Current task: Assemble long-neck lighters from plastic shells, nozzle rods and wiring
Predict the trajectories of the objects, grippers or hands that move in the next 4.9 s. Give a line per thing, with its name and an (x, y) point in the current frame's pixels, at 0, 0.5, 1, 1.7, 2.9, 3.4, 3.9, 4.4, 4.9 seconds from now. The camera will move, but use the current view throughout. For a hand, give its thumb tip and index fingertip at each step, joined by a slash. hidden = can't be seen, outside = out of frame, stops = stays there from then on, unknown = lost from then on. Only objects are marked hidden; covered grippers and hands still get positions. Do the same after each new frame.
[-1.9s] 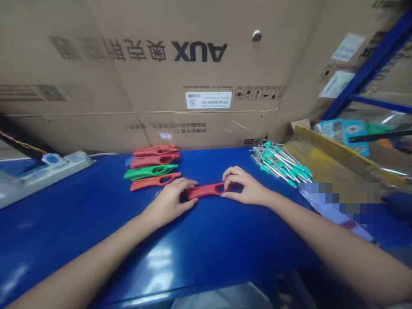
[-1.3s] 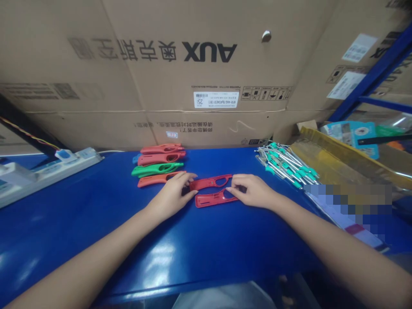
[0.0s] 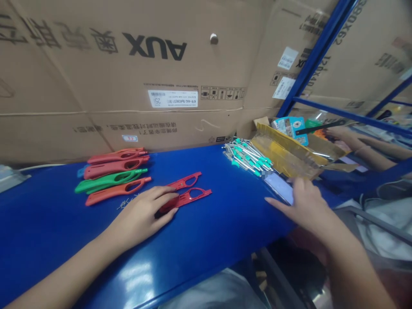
smartphone with lit screen: (281, 187) (302, 210) (303, 208) (305, 205) (297, 192) stops
black and yellow screwdriver: hidden hidden (300, 187) (276, 130) (229, 148) (224, 154) (212, 153) (197, 150) (201, 149)
left hand: (176, 210)/(181, 196) (216, 213)/(225, 203) (290, 191)/(297, 184) (275, 138)/(277, 129) (189, 194)/(195, 184) (174, 201)/(178, 194) (177, 203)/(180, 190) (174, 205)/(179, 197) (173, 204)/(178, 196)
right hand: (266, 197)/(284, 184) (300, 220)/(314, 210) unknown

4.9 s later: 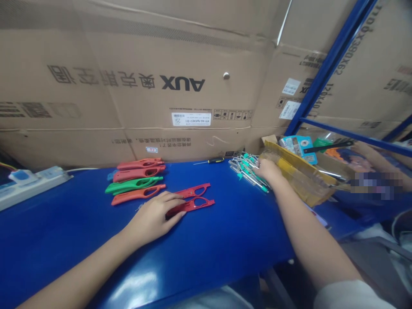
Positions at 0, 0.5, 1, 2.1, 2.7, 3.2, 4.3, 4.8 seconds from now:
red lighter shell half (base): (191, 205) (189, 207) (186, 217) (190, 218) stops
metal nozzle rod with wires: hidden hidden (243, 155) (197, 208) (197, 212) stops
left hand: (183, 211)/(188, 204) (183, 213)/(187, 207) (174, 223)/(180, 216) (191, 214)/(193, 208) (190, 219)/(194, 213) (190, 223)/(197, 219) (192, 224)/(196, 220) (196, 222)/(197, 221)
right hand: (255, 169)/(256, 167) (255, 165)/(254, 164) (241, 158)/(242, 157) (202, 212)/(197, 209) (203, 213)/(198, 210) (204, 218)/(200, 217) (204, 221)/(198, 215) (206, 218)/(201, 217)

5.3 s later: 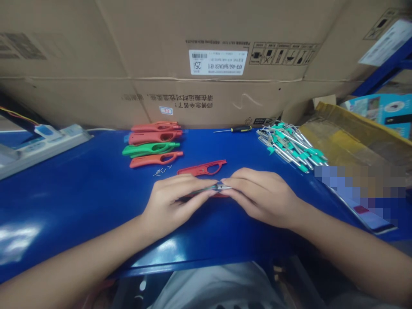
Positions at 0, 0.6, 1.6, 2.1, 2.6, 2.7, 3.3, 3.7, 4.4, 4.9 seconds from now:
metal nozzle rod with wires: (223, 187) (222, 189) (223, 188) (221, 190) (221, 191) (225, 188) (227, 188) (236, 177) (231, 190) (231, 194)
left hand: (213, 193)/(220, 185) (214, 191)/(220, 188) (214, 195)/(219, 191) (214, 197)/(221, 193) (216, 196)/(219, 195) (215, 196)/(220, 193) (217, 203)/(216, 172) (207, 178)/(209, 175) (197, 192)/(202, 189) (197, 192)/(200, 190)
right hand: (228, 193)/(223, 187) (229, 192)/(225, 186) (229, 191)/(225, 185) (225, 193)/(222, 188) (226, 194)/(221, 192) (226, 194)/(219, 191) (227, 187)/(241, 191) (236, 176)/(249, 182) (228, 192)/(237, 191) (237, 195)/(234, 199)

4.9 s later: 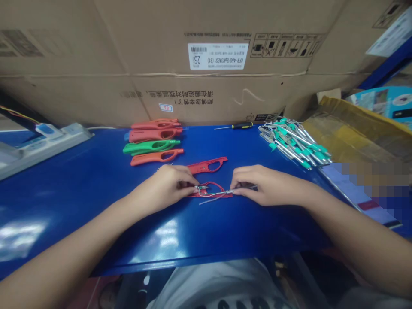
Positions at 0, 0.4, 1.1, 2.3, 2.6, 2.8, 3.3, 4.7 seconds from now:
red lighter shell half (base): (209, 191) (209, 191) (213, 189) (215, 189) (214, 188) (214, 187) (215, 185) (215, 183)
metal nozzle rod with wires: (232, 191) (233, 193) (234, 190) (236, 190) (233, 189) (235, 189) (232, 187) (234, 182)
left hand: (198, 189)/(201, 188) (200, 190)/(202, 189) (207, 191)/(212, 188) (209, 195)/(208, 192) (207, 194)/(211, 189) (206, 193)/(213, 186) (207, 195)/(214, 193) (208, 193)/(216, 191)
right hand: (238, 192)/(235, 196) (238, 191)/(244, 198) (234, 190)/(242, 190) (221, 185)/(223, 191) (229, 184)/(225, 184) (233, 197)/(230, 194) (234, 186)/(231, 187) (231, 186)/(224, 188)

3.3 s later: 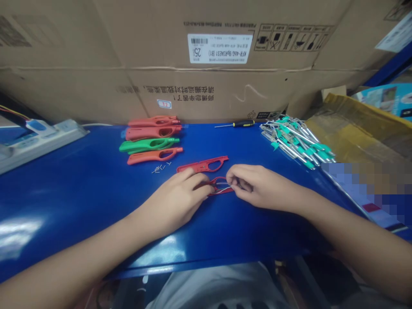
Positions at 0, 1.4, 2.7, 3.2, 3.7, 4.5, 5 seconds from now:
left hand: (207, 196)/(214, 194) (208, 194)/(216, 191) (208, 194)/(219, 190) (207, 194)/(221, 189) stops

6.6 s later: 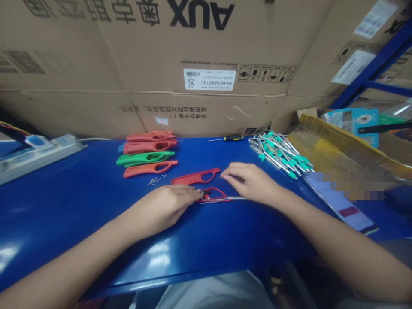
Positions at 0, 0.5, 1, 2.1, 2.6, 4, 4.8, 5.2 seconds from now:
metal nozzle rod with wires: (234, 198) (238, 197) (238, 198) (223, 200) (222, 200) (235, 191) stops
small green plastic trigger: hidden hidden (257, 157) (214, 195) (216, 197) (210, 195) (210, 197) (208, 198)
left hand: (194, 203)/(208, 199) (193, 202)/(201, 197) (194, 202)/(202, 194) (198, 206)/(206, 197) (199, 207)/(207, 197) (201, 206)/(207, 197) (201, 208)/(211, 193) (208, 201)/(206, 197)
right hand: (227, 176)/(223, 179) (268, 159)/(265, 153) (250, 161)/(251, 162) (222, 196)/(219, 199) (230, 194)/(226, 199) (222, 198)/(220, 199) (220, 199)/(219, 202) (216, 201)/(219, 198)

